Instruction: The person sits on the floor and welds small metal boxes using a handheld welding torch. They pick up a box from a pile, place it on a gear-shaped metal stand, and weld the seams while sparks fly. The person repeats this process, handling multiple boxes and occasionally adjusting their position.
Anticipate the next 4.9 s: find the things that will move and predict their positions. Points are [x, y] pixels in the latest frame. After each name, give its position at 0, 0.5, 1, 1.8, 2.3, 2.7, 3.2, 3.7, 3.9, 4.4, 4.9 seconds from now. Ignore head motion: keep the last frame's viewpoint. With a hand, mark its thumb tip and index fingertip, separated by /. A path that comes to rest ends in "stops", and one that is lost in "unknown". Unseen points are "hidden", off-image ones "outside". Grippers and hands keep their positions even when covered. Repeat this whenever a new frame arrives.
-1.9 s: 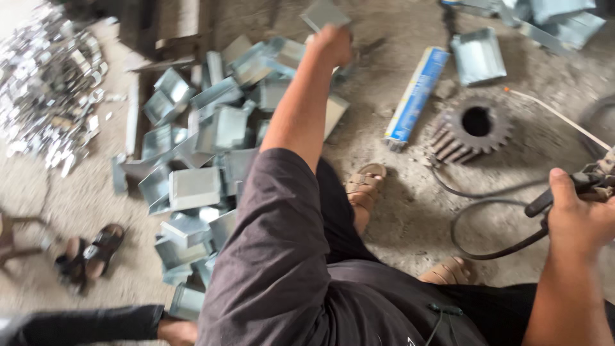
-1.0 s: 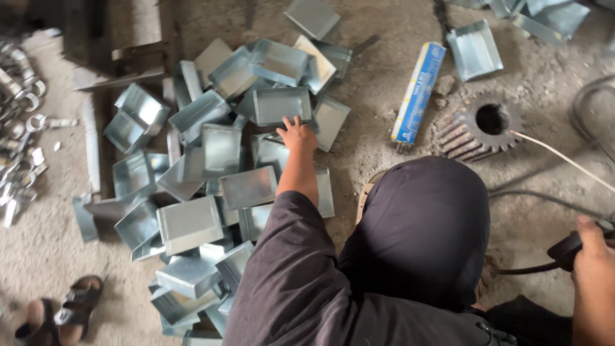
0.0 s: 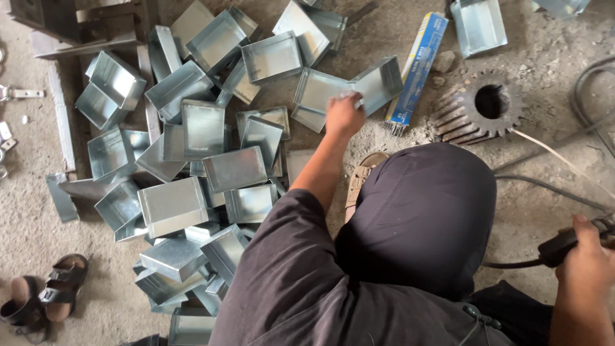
welding electrode holder with rod: [578, 238] [566, 232] [563, 235] [548, 224] [564, 230] [525, 134] [472, 123] [483, 122] [474, 123] [447, 128] [450, 134]
galvanized metal box: [377, 85] [356, 110] stops
galvanized metal box: [260, 140] [262, 138] [310, 113] [302, 128] [302, 128] [302, 128] [302, 128] [302, 128] [302, 128] [302, 128] hidden
galvanized metal box: [234, 169] [234, 169] [234, 169] [246, 173] [344, 118] [328, 148] stops
galvanized metal box: [300, 165] [300, 165] [300, 165] [300, 165] [300, 165] [300, 165] [300, 165] [300, 165] [286, 197] [303, 174] [345, 139]
galvanized metal box: hidden hidden hidden hidden [253, 173] [253, 173] [253, 173] [253, 173] [249, 175] [263, 176] [300, 133]
left hand: [363, 109]/[360, 97] [290, 142]/[286, 126] [336, 103]/[337, 87] [251, 152]/[250, 150] [333, 113]/[327, 105] [304, 159]/[299, 150] [284, 206]/[267, 183] [271, 207]/[289, 184] [276, 199]/[283, 194] [289, 185]/[297, 177] [329, 106]/[325, 94]
right hand: [578, 223]/[569, 231] [572, 217]/[569, 216] [555, 222]/[567, 222] [556, 205]/[546, 216] [567, 218]/[569, 216] [490, 149]/[510, 130] [451, 142]/[467, 123] [461, 145]/[473, 128] [454, 145]/[476, 122] [427, 145]/[455, 121] [426, 149]/[457, 126]

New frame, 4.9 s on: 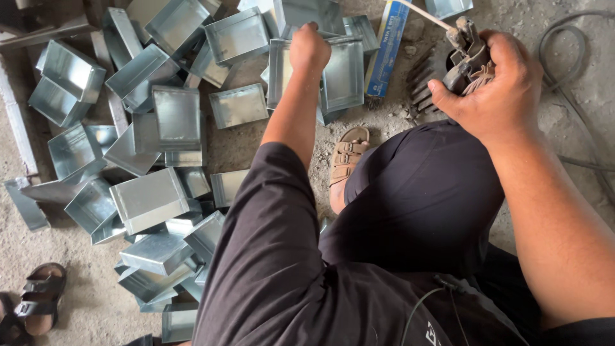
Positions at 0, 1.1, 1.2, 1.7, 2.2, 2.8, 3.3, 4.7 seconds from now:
welding electrode holder with rod: [467, 62] [454, 84] [446, 85] [433, 67] [436, 77] [439, 77] [447, 82] [444, 77]
galvanized metal box: [288, 74] [283, 58] [283, 58] [283, 58] [283, 58] [283, 58] hidden hidden
galvanized metal box: [230, 187] [230, 187] [230, 187] [230, 187] [223, 183] [214, 188] [203, 158] hidden
galvanized metal box: hidden [263, 220] [263, 220] [263, 220] [269, 224] [300, 146] [244, 234] [244, 234]
left hand: [319, 42]/[315, 27] [237, 168]/[225, 151] [236, 174]/[225, 160] [254, 195]/[256, 179] [261, 181]/[261, 179] [291, 101]/[287, 89] [253, 163]/[243, 142] [313, 99]/[310, 96]
right hand: [437, 82]/[476, 52] [431, 75]/[433, 80] [424, 74]/[428, 81] [417, 74]/[422, 82] [420, 94]/[448, 76] [418, 93]/[448, 69] [424, 84]/[436, 72] [421, 95]/[449, 70]

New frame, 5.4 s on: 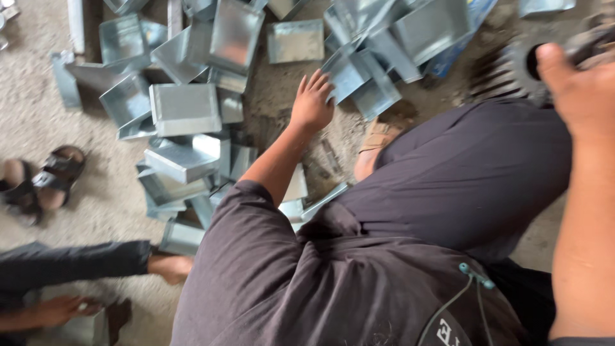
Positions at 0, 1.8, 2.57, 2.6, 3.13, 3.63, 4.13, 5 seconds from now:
welding electrode holder with rod: [588, 50] outside outside outside outside outside outside outside
galvanized metal box: [432, 29] [391, 45] outside outside outside outside outside hidden
left hand: [332, 102]/[333, 87] [366, 51]/[362, 59] outside outside [609, 38]/outside outside outside outside
right hand: [548, 61]/[577, 45] [586, 92]/outside outside outside outside outside outside outside

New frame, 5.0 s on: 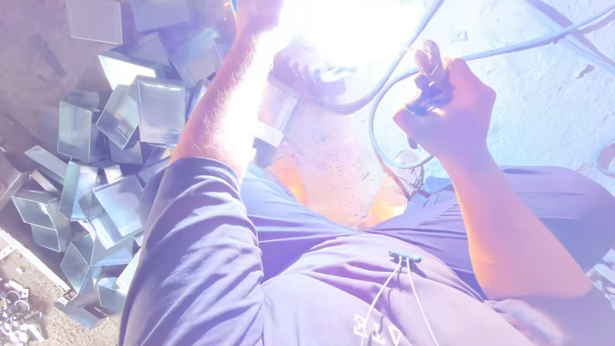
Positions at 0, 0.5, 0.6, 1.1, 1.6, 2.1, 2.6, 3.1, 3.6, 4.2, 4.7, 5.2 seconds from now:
welding electrode holder with rod: [431, 82] [433, 83] [439, 78] [463, 69] [462, 66] [452, 74] [428, 81] [424, 79] [431, 79] [433, 75] [444, 73] [451, 77]
galvanized metal box: hidden hidden hidden [312, 34] [309, 37] [315, 18] [317, 21] [318, 25] [322, 20] [320, 21] [309, 27] [292, 34]
right hand: [400, 100]/[426, 83] [404, 104]/[432, 89] [407, 98]/[439, 81] [422, 79]/[463, 78] [426, 82]/[462, 69] [416, 85]/[453, 76] [402, 90]/[430, 75] [397, 91]/[425, 73] [405, 96]/[430, 75] [408, 88]/[438, 67] [415, 84]/[446, 69] [414, 86]/[449, 74]

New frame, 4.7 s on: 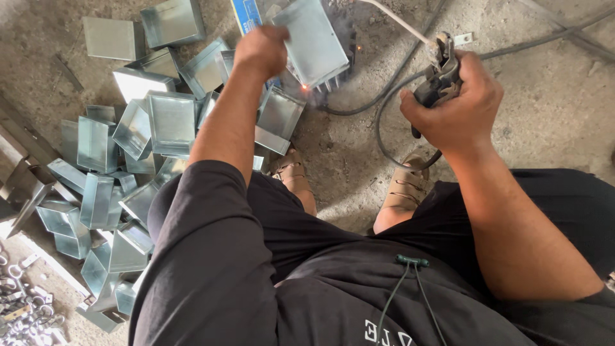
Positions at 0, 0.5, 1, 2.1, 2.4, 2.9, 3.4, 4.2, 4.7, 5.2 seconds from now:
welding electrode holder with rod: [439, 77] [446, 81] [437, 82] [426, 91] [425, 91] [429, 91] [450, 81] [448, 77] [442, 81] [435, 85]
galvanized metal box: [311, 40] [297, 48] [314, 39] [315, 35] [314, 36] [315, 37] [309, 49] [306, 48] [329, 45] [331, 43]
left hand: [278, 46]/[282, 39] [280, 46]/[278, 39] [294, 48]/[298, 24] [291, 38]/[292, 33] [294, 38]/[292, 34] [296, 36]/[292, 33] [299, 35]/[289, 32] [287, 50]/[288, 41] [303, 52]/[302, 38] [301, 50]/[304, 38]
right hand: [411, 89]/[441, 74] [410, 91]/[444, 78] [408, 97]/[436, 82] [400, 104]/[424, 88] [398, 104]/[423, 91] [402, 108]/[425, 92] [414, 96]/[447, 82] [417, 96]/[448, 84] [413, 94]/[443, 80] [412, 95]/[435, 81]

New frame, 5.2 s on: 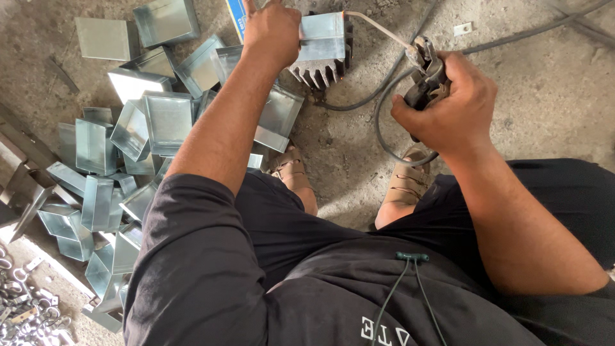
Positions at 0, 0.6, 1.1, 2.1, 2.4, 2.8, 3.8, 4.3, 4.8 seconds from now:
welding electrode holder with rod: [426, 79] [427, 76] [457, 58] [511, 30] [505, 29] [492, 29] [485, 56] [445, 62] [421, 80]
galvanized metal box: [279, 115] [279, 115] [279, 115] [279, 115] [279, 115] [285, 126] [305, 53] [293, 39] [297, 36]
left hand: [290, 46]/[292, 33] [291, 44]/[289, 33] [299, 49]/outside outside [259, 140]/[263, 130] [267, 129]/[270, 124] [281, 36]/[286, 24] [273, 42]/[276, 23] [277, 49]/[267, 29]
right hand: [402, 90]/[425, 75] [400, 95]/[433, 88] [423, 73]/[459, 62] [466, 45]/[505, 35] [460, 45]/[500, 35] [452, 46]/[489, 38] [440, 69]/[478, 63] [410, 81]/[444, 67] [394, 91]/[418, 73]

